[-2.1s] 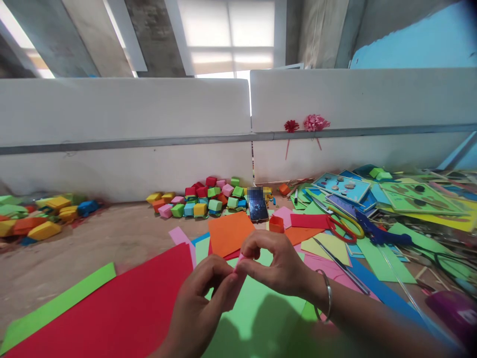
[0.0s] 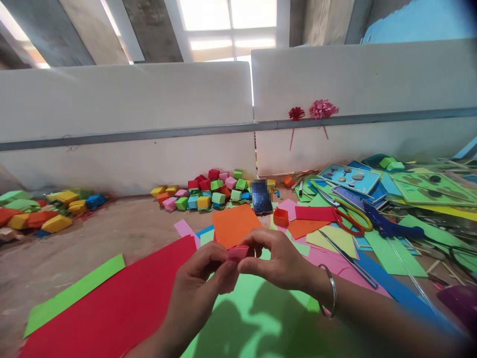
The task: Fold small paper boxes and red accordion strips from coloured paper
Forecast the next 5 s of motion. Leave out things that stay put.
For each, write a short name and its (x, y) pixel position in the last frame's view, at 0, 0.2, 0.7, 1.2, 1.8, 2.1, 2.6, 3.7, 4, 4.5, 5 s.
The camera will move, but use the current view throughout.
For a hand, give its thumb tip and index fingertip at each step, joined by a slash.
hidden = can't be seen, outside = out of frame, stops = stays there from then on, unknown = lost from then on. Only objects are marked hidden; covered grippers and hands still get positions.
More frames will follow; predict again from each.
pink folded paper: (234, 265) (238, 271) (245, 289) (241, 281) (244, 253) (235, 262) (237, 264) (240, 264) (237, 263) (236, 266) (241, 275)
left hand: (238, 260)/(233, 274) (238, 260)/(236, 267) (240, 267)/(244, 270) (238, 251)/(234, 260) (251, 267)/(241, 264) (253, 269)/(246, 286) (241, 264)/(243, 277) (250, 266)/(248, 289) (248, 262)/(242, 288) (251, 266)/(239, 291) (262, 278)/(252, 306)
right hand: (234, 263)/(241, 264) (235, 260)/(246, 271) (239, 264)/(250, 280) (236, 262)/(244, 278) (243, 249)/(244, 243) (239, 260)/(240, 262) (249, 256)/(243, 266) (243, 259)/(251, 272) (245, 254)/(244, 263) (238, 266)/(243, 268) (248, 267)/(249, 263)

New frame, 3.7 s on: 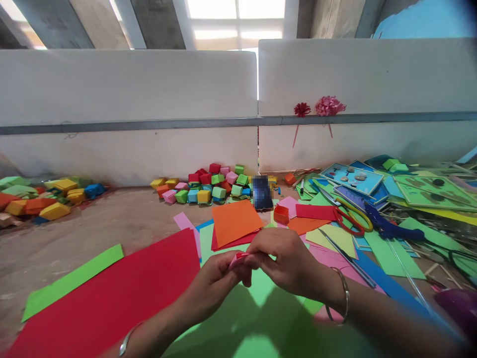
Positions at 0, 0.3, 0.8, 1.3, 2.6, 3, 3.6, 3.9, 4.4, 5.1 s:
pink folded paper: (240, 260) (238, 258) (236, 261) (241, 270) (256, 272) (254, 280) (258, 267) stops
left hand: (251, 262)/(247, 284) (249, 258)/(242, 283) (251, 261)/(238, 286) (262, 274)/(251, 301) (245, 285)/(246, 296) (252, 306)/(257, 300) (252, 305)/(253, 312) (251, 305)/(251, 311) (249, 298)/(253, 304) (247, 283)/(253, 271)
right hand: (244, 254)/(252, 268) (246, 250)/(244, 259) (239, 261)/(244, 263) (248, 263)/(250, 258) (261, 251)/(257, 251) (258, 265)/(258, 269) (273, 259)/(265, 257) (270, 261)/(259, 250) (276, 276)/(264, 266) (272, 261)/(274, 265)

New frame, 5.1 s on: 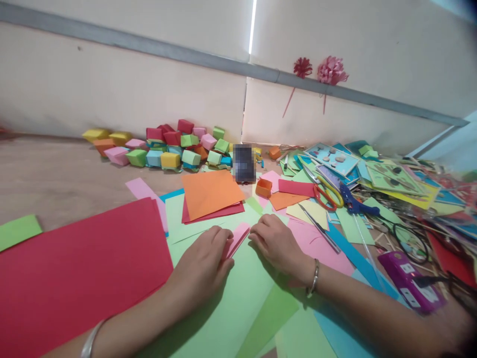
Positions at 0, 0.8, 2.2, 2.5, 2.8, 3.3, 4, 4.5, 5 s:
pink folded paper: (237, 241) (235, 241) (243, 244) (244, 243) (240, 248) (239, 245) (236, 245) (235, 246) (230, 249)
left hand: (224, 256)/(231, 244) (222, 241)/(227, 245) (225, 255)/(237, 253) (237, 254)/(236, 264) (208, 277)/(219, 288) (217, 274)/(229, 281) (214, 262)/(212, 269) (210, 262)/(209, 273) (190, 300)/(195, 311)
right hand: (251, 234)/(253, 237) (247, 239)/(245, 242) (254, 226)/(254, 230) (258, 227)/(253, 230) (261, 232)/(262, 239) (265, 243)/(264, 254) (254, 241)/(256, 243) (256, 241)/(252, 249) (267, 253)/(266, 261)

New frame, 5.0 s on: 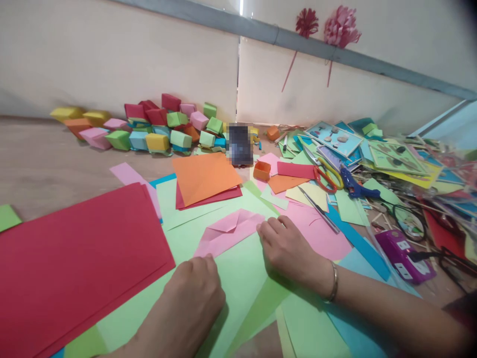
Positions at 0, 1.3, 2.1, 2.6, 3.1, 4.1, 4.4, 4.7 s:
pink folded paper: (229, 233) (247, 247) (229, 252) (223, 258) (230, 241) stops
left hand: (190, 282)/(196, 292) (200, 255)/(225, 261) (221, 230)/(235, 224) (216, 235)/(224, 238) (226, 245)/(215, 258) (216, 256)/(204, 259) (214, 237)/(214, 247) (216, 242)/(225, 246)
right hand: (266, 236)/(266, 244) (457, 153)/(429, 146) (238, 230)/(230, 233) (232, 263)/(241, 254) (229, 252)/(233, 239) (248, 233)/(245, 226) (241, 240)/(247, 246) (245, 250)/(247, 253)

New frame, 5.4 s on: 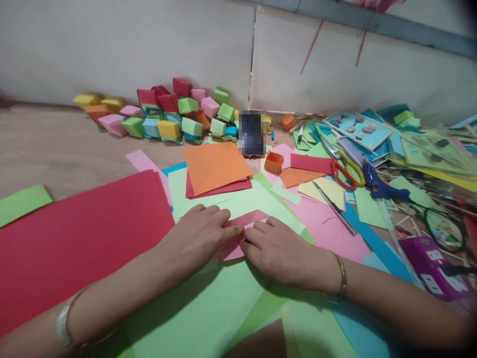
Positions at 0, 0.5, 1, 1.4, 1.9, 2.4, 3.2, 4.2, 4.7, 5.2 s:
pink folded paper: (240, 236) (243, 224) (237, 209) (244, 229) (246, 238) (246, 251) (256, 237) (260, 253) (260, 256) (250, 269)
left hand: (225, 233)/(231, 242) (225, 210)/(228, 211) (249, 221)/(248, 216) (249, 224)/(250, 215) (256, 226)/(248, 215) (250, 234)/(252, 224) (254, 233)/(242, 220) (252, 230)/(251, 222) (251, 230)/(245, 228) (251, 238)/(247, 240)
right hand: (247, 248)/(249, 250) (251, 232)/(254, 241) (241, 247)/(237, 241) (255, 215)/(258, 210) (258, 223)/(255, 224) (254, 227)/(253, 225) (259, 214)/(258, 215) (253, 230)/(248, 230) (253, 228)/(250, 230) (251, 239)/(256, 239)

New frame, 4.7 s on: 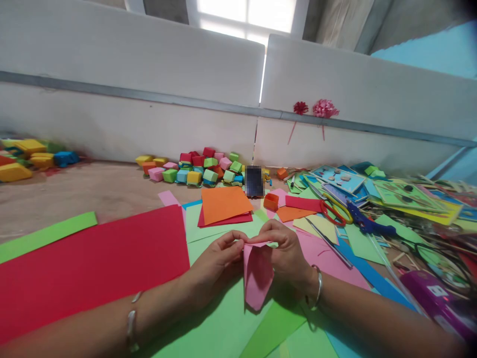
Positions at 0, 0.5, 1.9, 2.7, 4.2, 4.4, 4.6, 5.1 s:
pink folded paper: (257, 271) (248, 287) (254, 297) (252, 301) (254, 231) (251, 227) (245, 234) (242, 236)
left hand: (250, 241)/(245, 246) (250, 254)/(246, 257) (246, 261)/(249, 254) (248, 262)/(252, 254) (249, 246)/(251, 246) (255, 255)/(248, 239) (253, 251)/(249, 245) (239, 253)/(244, 235)
right hand: (252, 245)/(250, 247) (250, 259)/(254, 258) (251, 271)/(256, 279) (257, 267)/(261, 279) (260, 241)/(262, 238) (254, 242)/(261, 243) (251, 247)/(259, 258) (257, 247)/(257, 245)

